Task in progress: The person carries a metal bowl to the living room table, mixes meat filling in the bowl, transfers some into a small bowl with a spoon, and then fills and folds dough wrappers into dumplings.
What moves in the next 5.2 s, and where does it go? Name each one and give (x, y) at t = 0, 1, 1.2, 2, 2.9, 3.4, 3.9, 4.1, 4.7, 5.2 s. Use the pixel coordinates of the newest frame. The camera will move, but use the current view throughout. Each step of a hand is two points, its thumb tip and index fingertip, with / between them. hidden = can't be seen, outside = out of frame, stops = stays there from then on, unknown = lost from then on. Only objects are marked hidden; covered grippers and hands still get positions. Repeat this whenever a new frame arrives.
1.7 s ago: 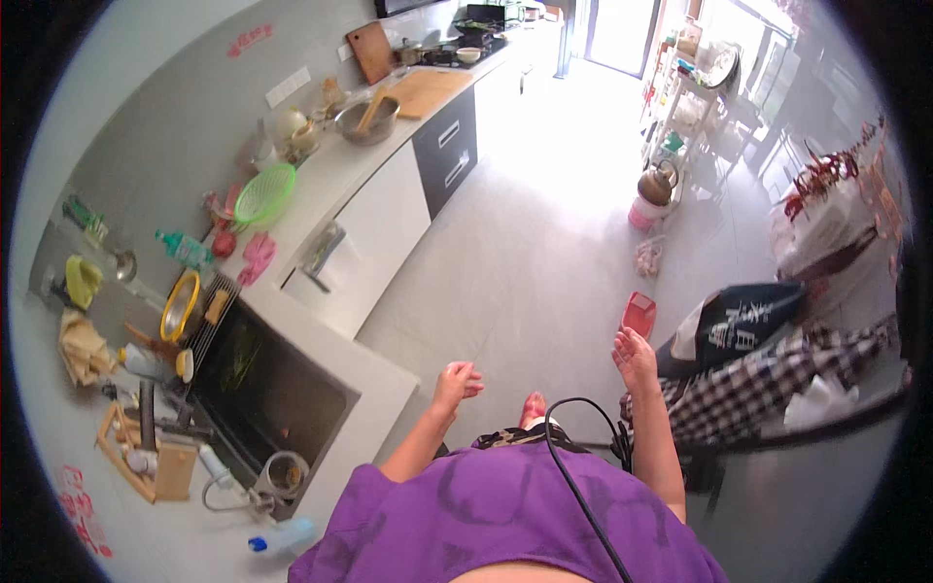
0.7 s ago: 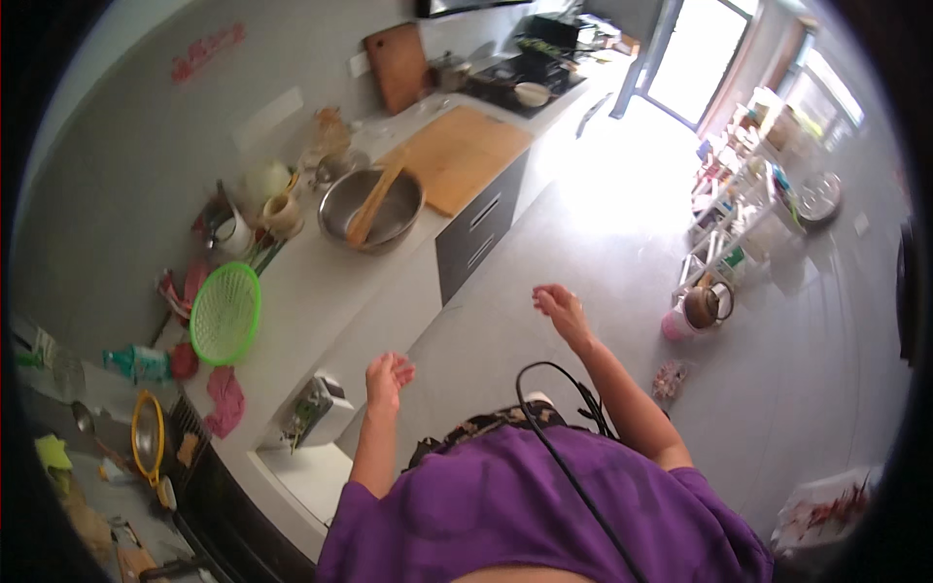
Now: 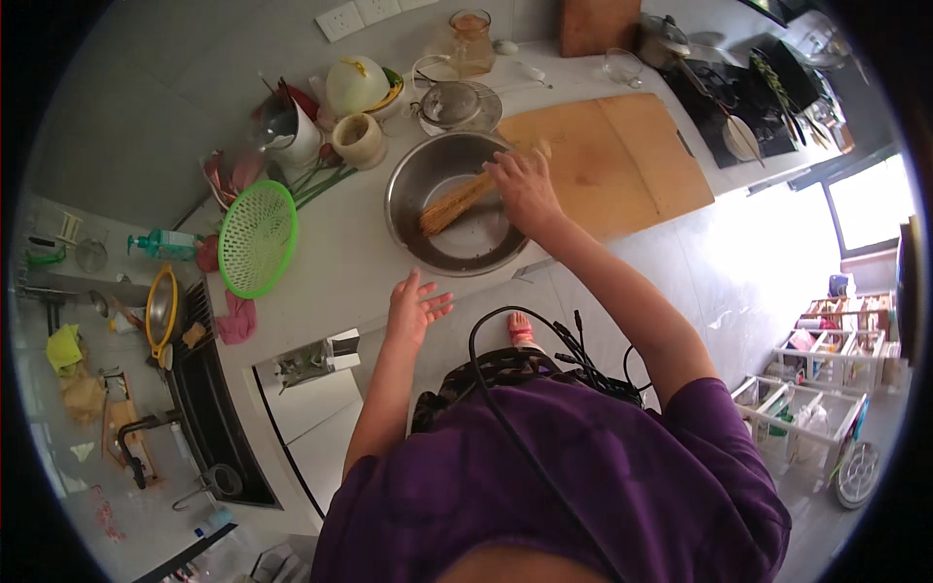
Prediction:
large steel mixing bowl: (459, 203) (374, 316) (339, 417) outside outside (225, 581) (206, 576) (199, 571) hidden hidden
wooden rolling pin: (475, 189) (574, 154) (551, 170) hidden hidden hidden hidden hidden hidden hidden
left hand: (413, 268)/(423, 278) (402, 383)/(395, 375) (385, 457)/(376, 448) outside outside (246, 582)/(247, 579) (221, 576)/(224, 573) (214, 571)/(217, 570) (204, 563)/(205, 560) (192, 565)/(192, 562)
right hand: (507, 184)/(492, 165) (589, 177)/(605, 152) (547, 213)/(555, 181) (323, 539)/(320, 535) (250, 541)/(251, 537) (201, 525)/(202, 525) (161, 577)/(157, 579) outside (144, 568)/(138, 568) (133, 564)/(127, 564)

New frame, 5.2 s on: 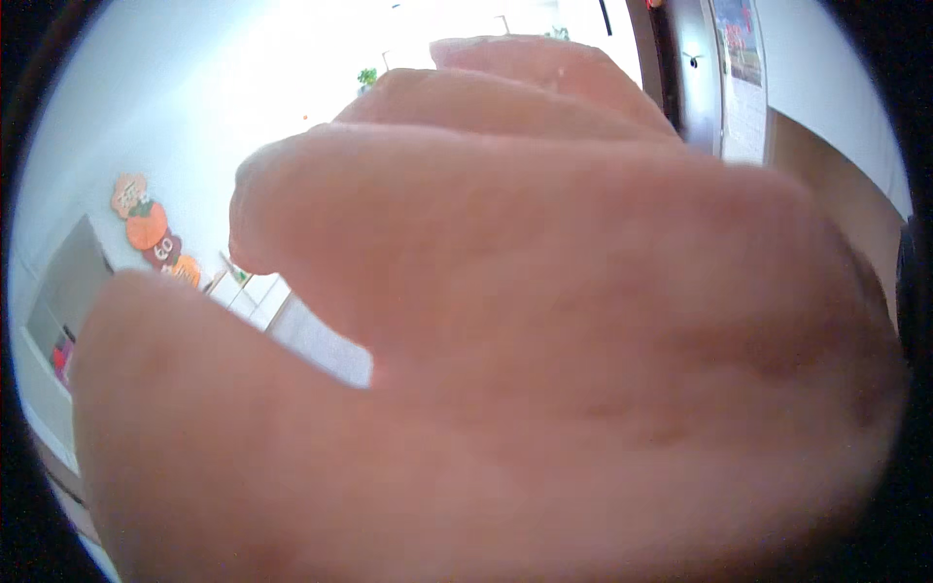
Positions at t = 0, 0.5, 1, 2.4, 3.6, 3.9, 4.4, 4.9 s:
large steel mixing bowl: hidden (479, 363) (455, 298) (439, 195) (473, 152) (479, 144) stops
left hand: (457, 439)/(466, 435) (482, 392)/(490, 391) (465, 320)/(467, 322) (441, 201)/(442, 202) (472, 156)/(473, 158) (477, 148)/(479, 150) (485, 142)/(487, 145) (488, 141)/(488, 144)
right hand: (565, 205)/(539, 8) (515, 108)/(508, 67) (487, 87)/(481, 67) (459, 71)/(459, 62) (489, 73)/(491, 74) (505, 96)/(507, 98) (526, 97)/(527, 98) (511, 99)/(511, 101)

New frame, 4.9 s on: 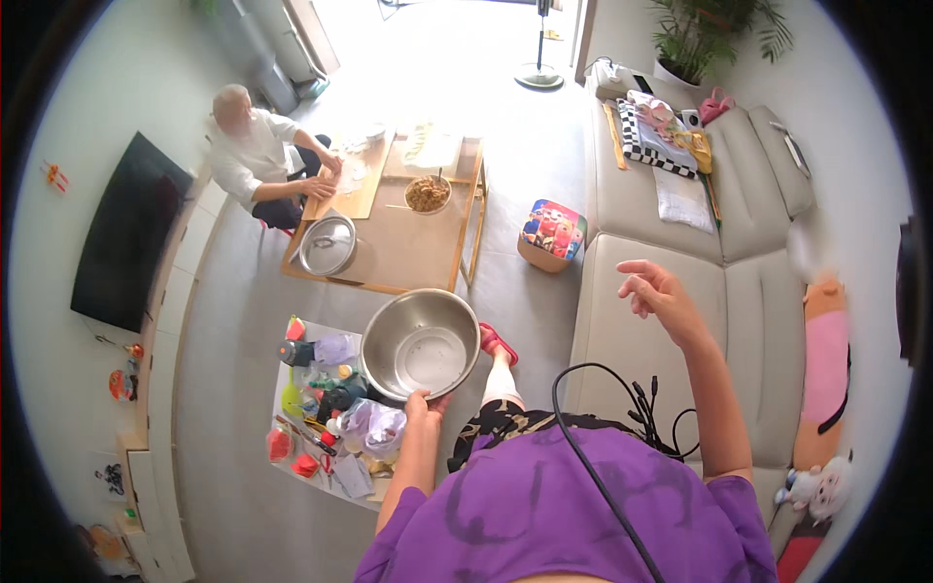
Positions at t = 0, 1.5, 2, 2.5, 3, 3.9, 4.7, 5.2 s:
large steel mixing bowl: (420, 345) (405, 260) (399, 248) stops
white ceramic bowl: (427, 195) (427, 195) (427, 195) (427, 195) (427, 195) (432, 202) (432, 186) (406, 220)
flat wooden spatula: hidden (398, 221) (410, 199) (434, 182) (463, 172) (411, 183) (427, 158) (408, 190)
minced meat filling: (427, 192) (427, 192) (427, 192) (427, 192) (427, 192) (431, 204) (434, 190) (408, 226)
left hand: (426, 388)/(428, 382) (429, 303)/(431, 303) (435, 283)/(446, 287) (453, 237)/(457, 239) (465, 219)/(455, 223) (459, 213)/(444, 222) (456, 204)/(443, 211) (427, 245)/(411, 250)
right hand: (634, 279)/(622, 271) (404, 223)/(402, 219) (414, 192)/(415, 193) (448, 174)/(446, 179) (473, 176)/(471, 178) (426, 183)/(422, 190) (438, 162)/(436, 167) (420, 194)/(415, 199)

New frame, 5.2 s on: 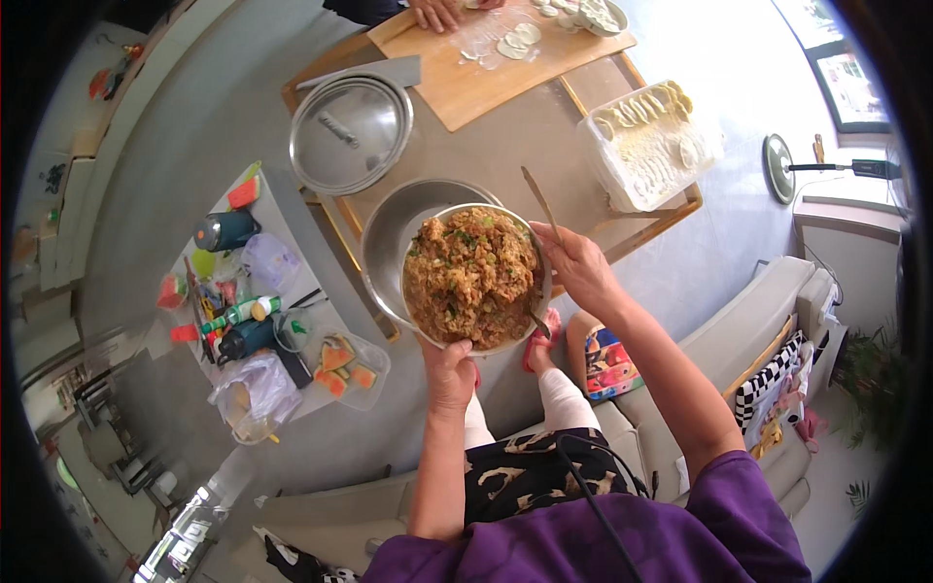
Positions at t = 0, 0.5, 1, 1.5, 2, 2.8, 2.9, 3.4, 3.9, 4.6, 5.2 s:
white ceramic bowl: (475, 278) (432, 278) (430, 270) (426, 270) (403, 290) (400, 292) (393, 288) (387, 294) (393, 308) (574, 265) (571, 241)
flat wooden spatula: (541, 203) (453, 267) (485, 240) (461, 277) (491, 238) (464, 254) (462, 265) (490, 265) (527, 221) (609, 248) (578, 254)
small metal spoon: (538, 321) (509, 293) (483, 269) (477, 262) (472, 255) (427, 269) (430, 287) (442, 269) (479, 237) (595, 251) (572, 245)
minced meat filling: (471, 277) (432, 276) (430, 262) (429, 256) (441, 232) stops
left hand: (463, 349)/(442, 299) (426, 319)/(405, 286) (418, 286)/(398, 277) (417, 284)/(391, 276) (390, 305)/(358, 296) (377, 318)/(348, 279) (371, 314)/(341, 275) (354, 312)/(338, 286) (359, 349)/(353, 316) (562, 310)/(545, 274) (559, 281)/(547, 256)
right hand: (547, 242)/(534, 229) (481, 286)/(483, 275) (512, 266)/(506, 256) (484, 288)/(476, 281) (503, 259)/(498, 255) (464, 266)/(460, 259) (470, 280)/(464, 273) (481, 277)/(473, 269) (520, 252)/(513, 246) (617, 271)/(613, 259) (581, 281)/(582, 266)

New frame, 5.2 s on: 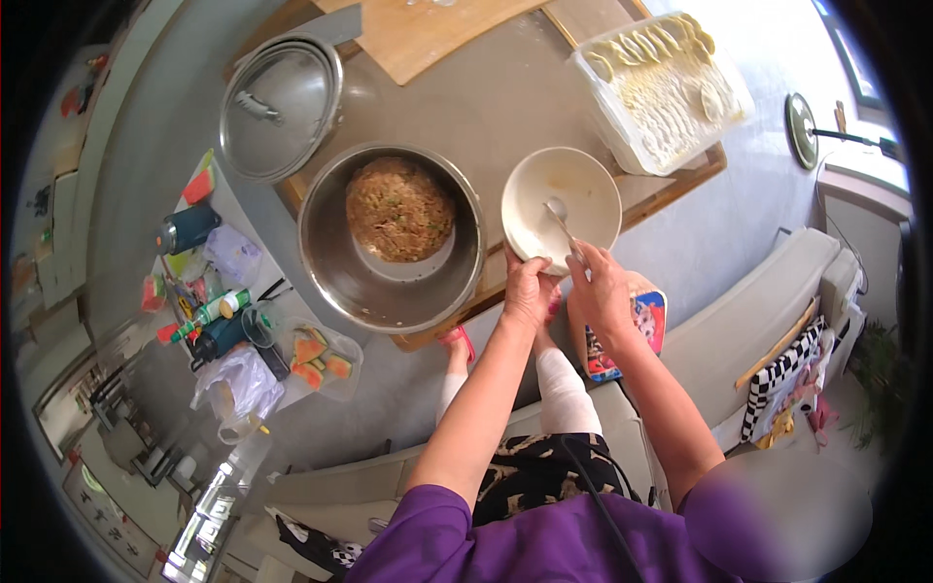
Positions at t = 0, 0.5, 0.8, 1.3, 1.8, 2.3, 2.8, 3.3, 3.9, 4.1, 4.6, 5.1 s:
large steel mixing bowl: (391, 238) (391, 238) (391, 238) (391, 238) (391, 238) (391, 238) (409, 227) stops
white ceramic bowl: (561, 210) (551, 212) (562, 211) (533, 220) stops
flat wooden spatula: (566, 233) (570, 211) (566, 216) (536, 236) stops
small metal spoon: (560, 219) (535, 199) stops
large metal spoon: hidden hidden hidden (319, 333) (337, 344) (365, 280) (402, 257) (392, 220) (424, 233) (398, 249) (404, 183) (375, 284)
minced meat filling: (398, 210) (398, 210) (398, 210) (398, 210) (398, 210) (398, 210) (396, 217) (386, 228) (396, 230) (375, 240) stops
left hand: (548, 259)/(534, 227) (531, 286)/(525, 270) (408, 350)/(414, 350) (341, 341)/(339, 350) (356, 346)/(362, 353) (377, 311)/(385, 298) (328, 263)/(322, 262) stops
right hand: (575, 262)/(576, 242) (591, 245)/(592, 227) (596, 247)/(595, 219) (558, 266)/(550, 242) (388, 367)/(380, 350) (405, 310)/(405, 292) (424, 273)/(426, 262) (420, 229)/(415, 213) (445, 248)/(441, 233) (429, 292)/(420, 273) (437, 217)/(421, 196) (409, 305)/(393, 286)

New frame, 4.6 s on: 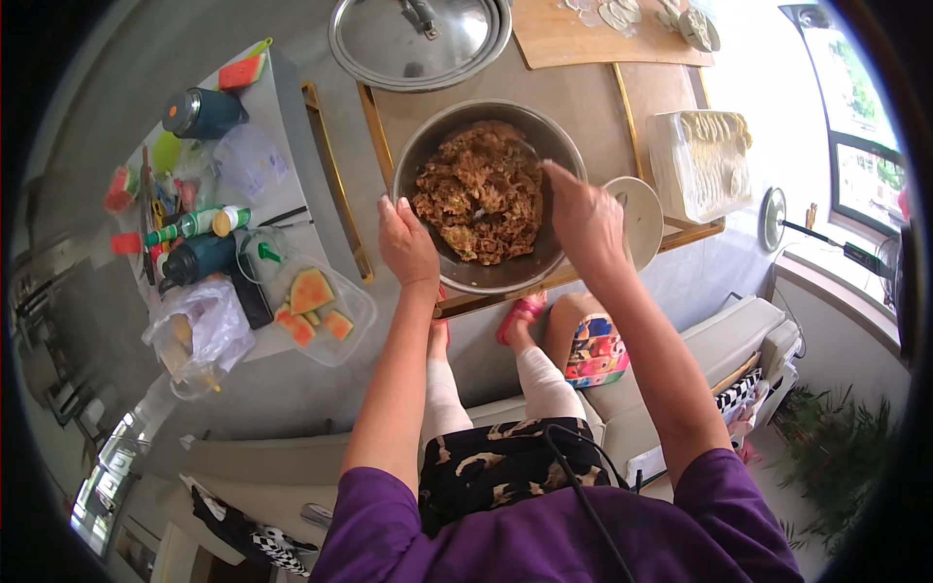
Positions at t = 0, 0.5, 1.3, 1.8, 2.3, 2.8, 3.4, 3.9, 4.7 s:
large metal spoon: (531, 153) (456, 238) (479, 237) (546, 160) (479, 253) (557, 180) (485, 211) (532, 192) (485, 160)
right hand: (554, 194)/(540, 171) (491, 267)/(474, 245) (518, 260)/(505, 245) (572, 182)/(564, 170) (510, 280)/(494, 258) (577, 198)/(570, 184) (509, 238)/(494, 217) (534, 216)/(530, 202) (503, 175)/(493, 163)

